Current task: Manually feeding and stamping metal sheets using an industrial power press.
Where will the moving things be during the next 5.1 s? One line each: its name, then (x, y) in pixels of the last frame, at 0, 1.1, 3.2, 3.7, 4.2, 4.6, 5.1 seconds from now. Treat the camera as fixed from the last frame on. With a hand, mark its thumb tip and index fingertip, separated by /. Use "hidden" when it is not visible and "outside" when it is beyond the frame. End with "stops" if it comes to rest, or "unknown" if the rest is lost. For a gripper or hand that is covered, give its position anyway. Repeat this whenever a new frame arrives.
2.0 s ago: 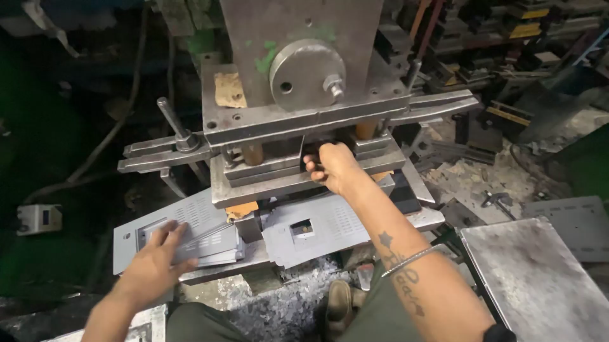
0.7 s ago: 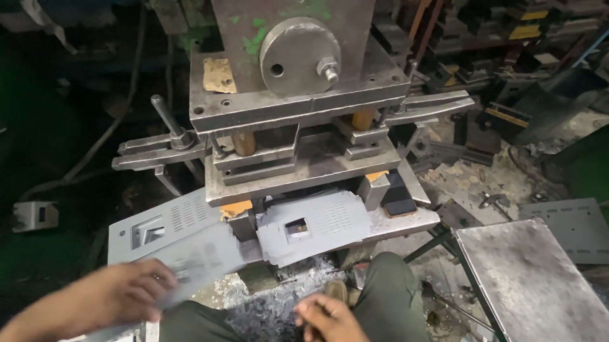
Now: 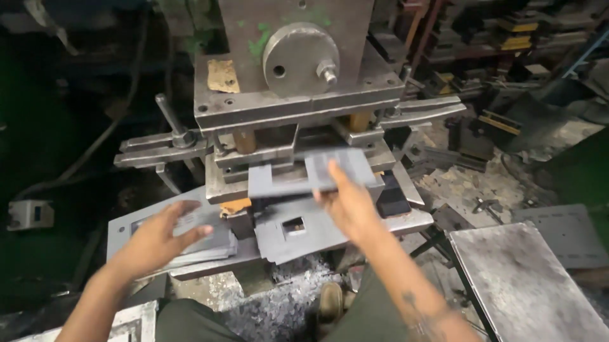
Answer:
grey slotted metal sheet: (310, 174) (316, 135) (307, 219) stops
grey slotted metal sheet: (164, 226) (170, 225) (169, 224) (169, 234) (243, 233) (309, 180) (320, 140)
left hand: (210, 229)/(194, 204) (204, 257)/(183, 216) (169, 257)/(178, 224) (160, 285)/(162, 253) (244, 287)/(252, 247) (285, 222)/(281, 185) (203, 252)/(180, 226)
right hand: (334, 165)/(324, 169) (314, 151)/(308, 151) unknown

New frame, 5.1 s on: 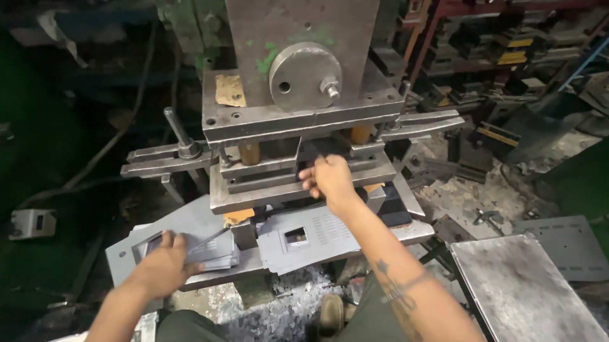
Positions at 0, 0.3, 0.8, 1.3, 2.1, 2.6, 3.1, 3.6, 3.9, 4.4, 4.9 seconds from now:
grey slotted metal sheet: (320, 154) (319, 153) (320, 154) (322, 153) (304, 207) (309, 229) stops
grey slotted metal sheet: (169, 239) (168, 241) (166, 241) (170, 238) (155, 243) (247, 274) (306, 188) (295, 173) (311, 175) (319, 156) (321, 152)
left hand: (201, 264)/(178, 237) (196, 268)/(180, 235) (187, 267)/(181, 233) (165, 268)/(184, 235) (155, 268)/(161, 242) (240, 323)/(256, 284) (221, 229)/(204, 206) (213, 257)/(186, 226) stops
right hand: (316, 156)/(310, 165) (317, 154)/(312, 163) (316, 167)/(309, 166) (317, 163)/(309, 164) (338, 222)/(330, 227) (284, 314)/(273, 304) (335, 186)/(332, 194) (312, 168)/(312, 175) (319, 186)/(315, 195) (319, 159)/(315, 165) (312, 160)/(310, 163)

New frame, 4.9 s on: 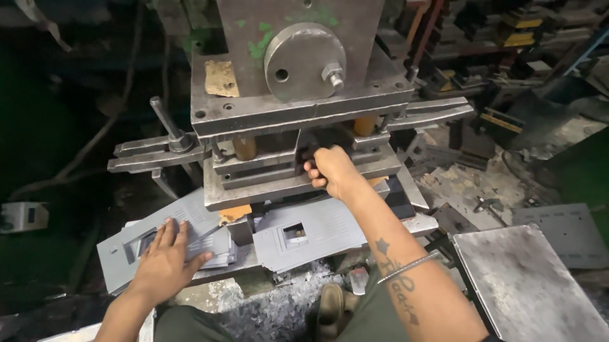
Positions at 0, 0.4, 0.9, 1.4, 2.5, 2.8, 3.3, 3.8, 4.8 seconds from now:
grey slotted metal sheet: (320, 144) (317, 150) (309, 187) (310, 233) stops
grey slotted metal sheet: (159, 239) (161, 235) (163, 236) (161, 255) (320, 147) (321, 149) (319, 149) stops
left hand: (208, 257)/(180, 223) (188, 256)/(162, 219) (165, 259)/(163, 237) (142, 299)/(143, 265) (196, 270)/(183, 230) (186, 268)/(187, 239) (177, 266)/(184, 232) (170, 263)/(182, 233) (168, 259)/(164, 236)
right hand: (311, 153)/(308, 157) (316, 157)/(305, 157) (335, 200)/(330, 215) (307, 287)/(304, 290) (313, 151)/(304, 160) (315, 153)/(308, 159) (316, 155)/(309, 153) (314, 152)/(309, 153) (313, 149)/(309, 153)

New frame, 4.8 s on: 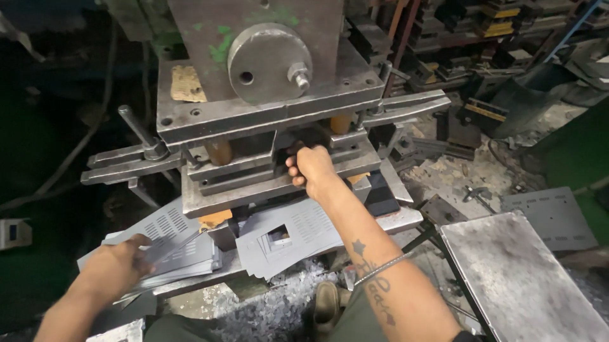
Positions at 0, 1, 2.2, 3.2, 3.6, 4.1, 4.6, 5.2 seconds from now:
grey slotted metal sheet: (298, 146) (293, 226) (290, 232) (290, 232) (290, 232) (290, 232) hidden hidden
grey slotted metal sheet: (143, 242) (138, 249) (301, 146) (298, 144) (296, 145) (277, 178) (286, 236) (286, 236)
grey slotted metal sheet: hidden hidden (146, 243) (144, 243) (142, 241) (143, 289) (241, 273) (300, 145)
left hand: (152, 268)/(148, 245) (125, 277)/(127, 256) (157, 285)/(149, 239) (153, 277)/(145, 236) (137, 274)/(140, 249) (136, 333)/(138, 302) (237, 335)/(250, 290) (166, 285)/(140, 257)
right hand: (295, 150)/(291, 154) (327, 246)/(325, 257) (294, 181)/(285, 184) (289, 154)/(285, 157) (293, 156)/(287, 152) (306, 185)/(303, 194) (275, 293)/(267, 279) (300, 165)/(297, 168)

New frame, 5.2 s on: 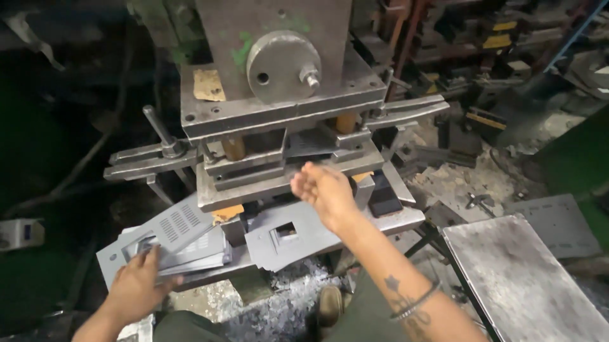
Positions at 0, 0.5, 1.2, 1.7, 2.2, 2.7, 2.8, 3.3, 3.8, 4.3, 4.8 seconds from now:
grey slotted metal sheet: (310, 145) (309, 147) (309, 148) (308, 149) (294, 173) (300, 228) stops
grey slotted metal sheet: (158, 240) (158, 240) (160, 237) (158, 236) (159, 234) (167, 287) (188, 280) (300, 211) (310, 148) stops
left hand: (180, 278)/(156, 251) (180, 280)/(153, 246) (166, 265)/(158, 253) (164, 260)/(156, 250) (162, 256)/(156, 245) (143, 319)/(150, 299) (178, 306)/(183, 303) (205, 251)/(186, 227) (201, 278)/(174, 233) stops
right hand: (311, 164)/(308, 167) (301, 145)/(294, 153) (302, 153)/(300, 156) (307, 159)/(299, 154) (318, 176)/(314, 183) (314, 280)/(311, 293) (291, 305)/(287, 306) (320, 226)/(309, 229) (304, 170)/(296, 173) (310, 152)/(304, 152) (306, 153)/(301, 153)

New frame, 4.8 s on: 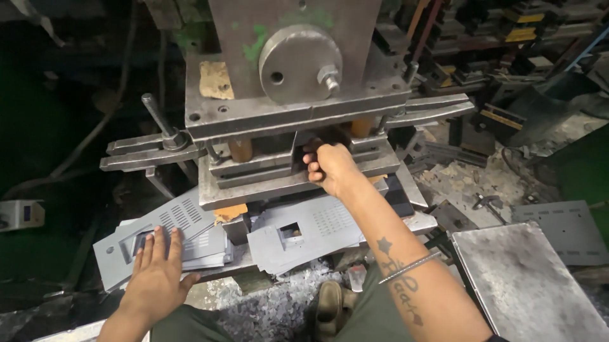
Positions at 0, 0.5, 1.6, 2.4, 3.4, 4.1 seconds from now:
grey slotted metal sheet: (319, 143) (320, 144) (307, 228) stops
grey slotted metal sheet: (155, 237) (158, 229) (161, 238) (162, 240) (238, 304) (318, 146)
left hand: (196, 275)/(173, 228) (154, 259)/(178, 227) (157, 261)/(147, 241) (172, 288)/(157, 265) (224, 334)/(226, 319) (200, 274)/(171, 233)
right hand: (315, 150)/(309, 150) (317, 145)/(313, 145) (309, 287)/(304, 303) (306, 299)/(300, 311) unknown

